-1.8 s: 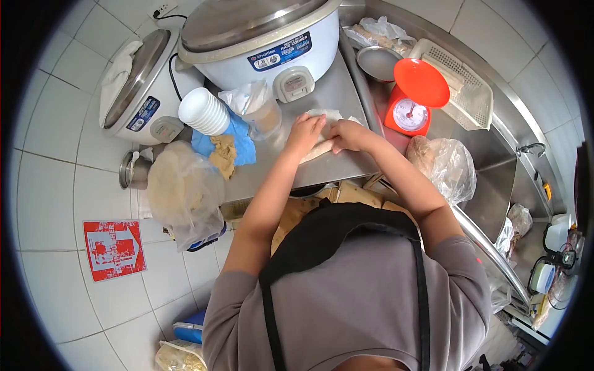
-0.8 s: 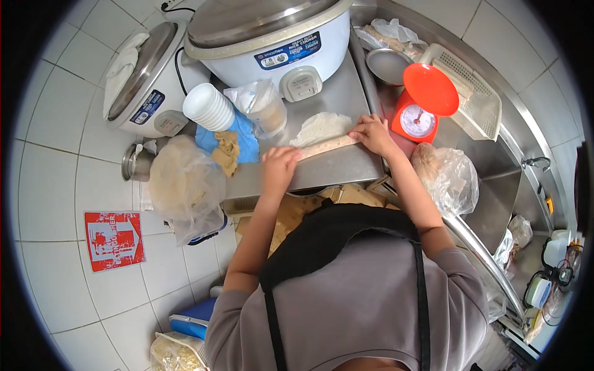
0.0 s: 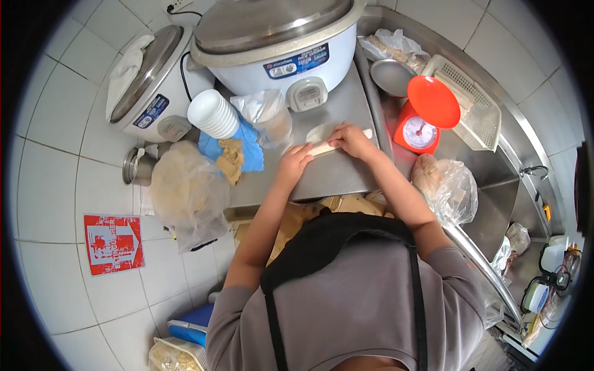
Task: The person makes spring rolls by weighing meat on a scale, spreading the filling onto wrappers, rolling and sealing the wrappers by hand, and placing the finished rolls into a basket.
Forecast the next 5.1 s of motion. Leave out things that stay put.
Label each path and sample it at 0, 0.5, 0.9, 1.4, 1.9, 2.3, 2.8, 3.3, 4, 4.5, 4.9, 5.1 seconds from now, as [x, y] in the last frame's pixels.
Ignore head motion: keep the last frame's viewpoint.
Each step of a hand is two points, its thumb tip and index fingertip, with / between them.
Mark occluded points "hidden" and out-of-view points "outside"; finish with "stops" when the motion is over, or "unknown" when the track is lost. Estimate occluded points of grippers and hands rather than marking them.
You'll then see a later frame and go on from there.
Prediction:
rolled spring roll: [328, 147] [331, 143] [329, 146] [324, 148] [328, 147] [325, 137] [325, 126] [342, 106] [341, 146] [324, 181] [317, 178] [308, 169]
left hand: [311, 158]/[309, 146] [301, 160]/[295, 148] [301, 161]/[294, 150] [301, 162]/[295, 151] [321, 163]/[320, 152] [325, 143]/[324, 133] [325, 133]/[321, 120] [360, 107]/[345, 95] [366, 134]/[359, 130] [353, 160]/[345, 160] [340, 142]/[335, 140] [305, 120]/[293, 131]
right hand: [331, 148]/[327, 144] [377, 76]/[388, 88] [308, 143]/[318, 137] [317, 140]/[340, 133] [341, 147]/[340, 141] [333, 137]/[334, 134] [336, 126]/[333, 117] [362, 99]/[361, 76] [360, 138]/[352, 129] [346, 153]/[332, 154] [311, 133]/[311, 128] [309, 131]/[306, 119]

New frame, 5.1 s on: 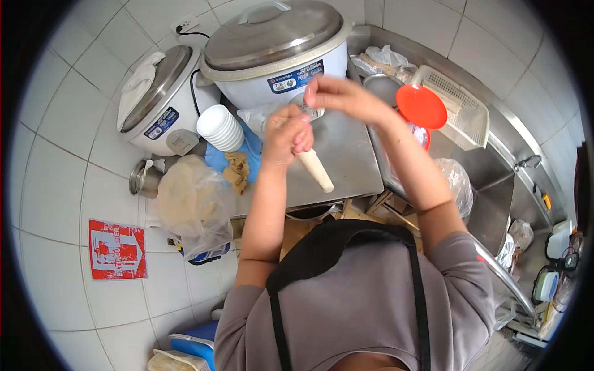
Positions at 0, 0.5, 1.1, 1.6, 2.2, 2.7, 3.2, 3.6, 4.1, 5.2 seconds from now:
rolled spring roll: [309, 160] [318, 133] [319, 131] [326, 139] [323, 168] [315, 164] [311, 151] [315, 153] [331, 163] [344, 151]
left hand: [305, 118]/[296, 127] [271, 124]/[323, 134] [336, 112]/[335, 110] [352, 135]/[345, 137] [344, 169]/[333, 163] [334, 143]/[328, 144] [324, 121]/[316, 122] [297, 106]/[299, 123] [311, 157]/[310, 152] [342, 155]/[336, 144]
right hand: [309, 125]/[306, 118] [355, 104]/[336, 98] [340, 128]/[330, 112] [342, 135]/[331, 120] [342, 151]/[327, 155] [316, 138]/[310, 134] [315, 140]/[313, 128] [316, 150]/[309, 138] [333, 172]/[325, 157] [336, 147]/[340, 148]

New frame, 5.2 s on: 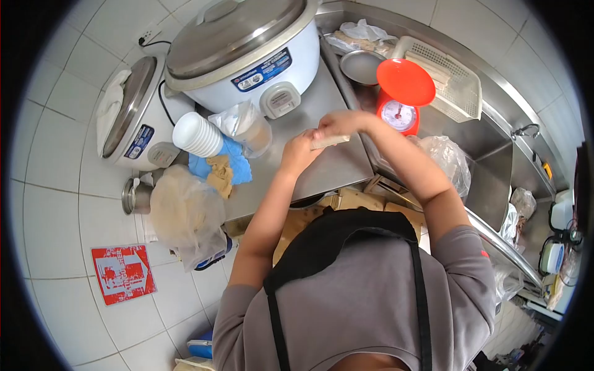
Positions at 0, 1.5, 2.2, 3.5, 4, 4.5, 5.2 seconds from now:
rolled spring roll: [326, 141] [416, 82] hidden hidden hidden hidden [437, 86]
round spring roll wrapper: hidden hidden hidden [142, 165] [291, 117] [322, 144] [318, 150]
left hand: [324, 145]/[316, 134] [271, 111]/[278, 106] [169, 235]/[165, 231] [92, 173]/[103, 155] [253, 122]/[254, 115] [300, 161]/[297, 152] [417, 178]/[408, 163]
right hand: [315, 139]/[321, 137] [418, 82]/[415, 73] [448, 43]/[448, 37] [219, 122]/[216, 113] [336, 127]/[332, 121] [354, 156]/[352, 151] [450, 178]/[451, 178]

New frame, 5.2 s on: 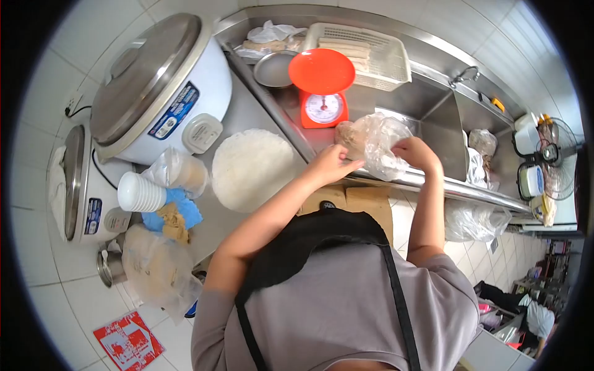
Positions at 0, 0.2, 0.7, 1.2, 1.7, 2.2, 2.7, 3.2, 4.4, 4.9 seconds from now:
clear plastic bag of meat: [374, 145] [378, 137] [354, 140] [346, 136] [347, 136] [347, 137] [356, 143] [350, 145] [358, 142] [361, 140]
left hand: [359, 165]/[346, 152] [370, 153]/[358, 144] [325, 134]/[329, 126] [332, 123]/[335, 124] [330, 131]/[324, 121] [329, 135]/[321, 126] [342, 152]/[326, 148] [322, 136]/[326, 141] [338, 126]/[340, 143] [338, 126]/[340, 136]
right hand: [395, 151]/[396, 151] [384, 142]/[380, 133] [360, 143]/[361, 138] [329, 137]/[333, 133] [337, 135]/[336, 124] [335, 124]/[335, 118] [344, 136]/[342, 130] [351, 145]/[347, 135] [350, 134]/[349, 127] [357, 134]/[347, 125]

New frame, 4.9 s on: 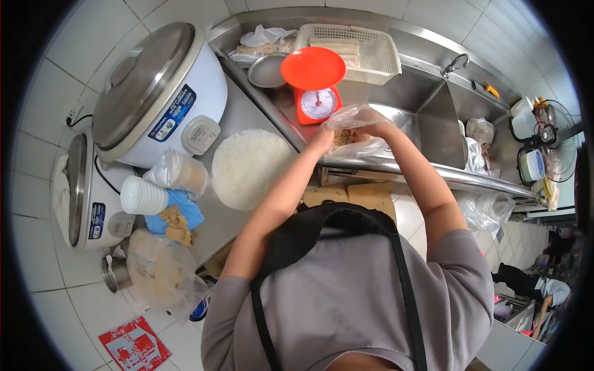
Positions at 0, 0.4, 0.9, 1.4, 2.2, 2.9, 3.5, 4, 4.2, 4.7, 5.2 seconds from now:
portion of meat filling: hidden hidden hidden [359, 135] [310, 67] [315, 64] [320, 63] [321, 61] [316, 64] [299, 72] [243, 165]
left hand: [332, 120]/[335, 130] [336, 116]/[342, 129] [332, 116]/[343, 128] [339, 121]/[335, 103] [294, 130]/[299, 119] [238, 142]/[240, 136] [253, 129]/[255, 124] [240, 140]/[240, 135] [227, 152]/[227, 146] [195, 186]/[195, 179] [231, 180]/[228, 171]
right hand: [351, 127]/[341, 118] [346, 133]/[341, 121] [353, 144]/[345, 129] [353, 134]/[349, 126] [312, 70]/[307, 56] [311, 50]/[311, 48] [322, 48]/[319, 46] [313, 44]/[310, 40] [320, 61]/[303, 49] [305, 79]/[291, 76] [251, 164]/[235, 159]

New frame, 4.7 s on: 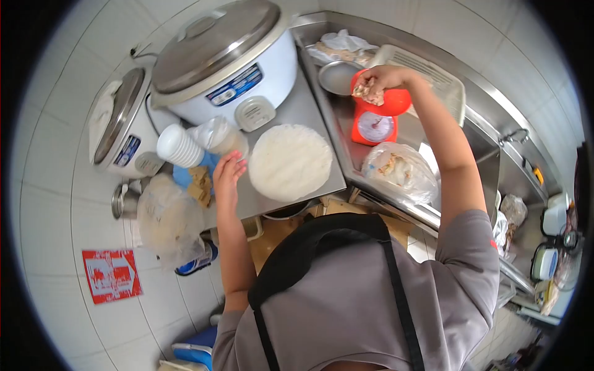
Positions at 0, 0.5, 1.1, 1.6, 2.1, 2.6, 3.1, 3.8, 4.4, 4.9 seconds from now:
portion of meat filling: [368, 91] [284, 157] [293, 156] [290, 157] [291, 158] [291, 161] [290, 158] [276, 166] stops
left hand: [232, 159]/[235, 153] [267, 166]/[268, 156] [283, 159]/[286, 149] [287, 153]/[288, 143] [287, 158]/[286, 154] [287, 158]/[287, 155] [288, 172]/[284, 152] [275, 176]/[272, 165] [268, 175]/[261, 151] [270, 174]/[268, 167]
right hand: [370, 100]/[358, 92] [292, 159]/[279, 149] [298, 146]/[296, 144] [380, 169]/[381, 165] [364, 162]/[371, 150] [293, 155]/[286, 135] [298, 169]/[290, 154] [281, 173]/[277, 163] [274, 174]/[271, 168] [276, 172]/[275, 166]

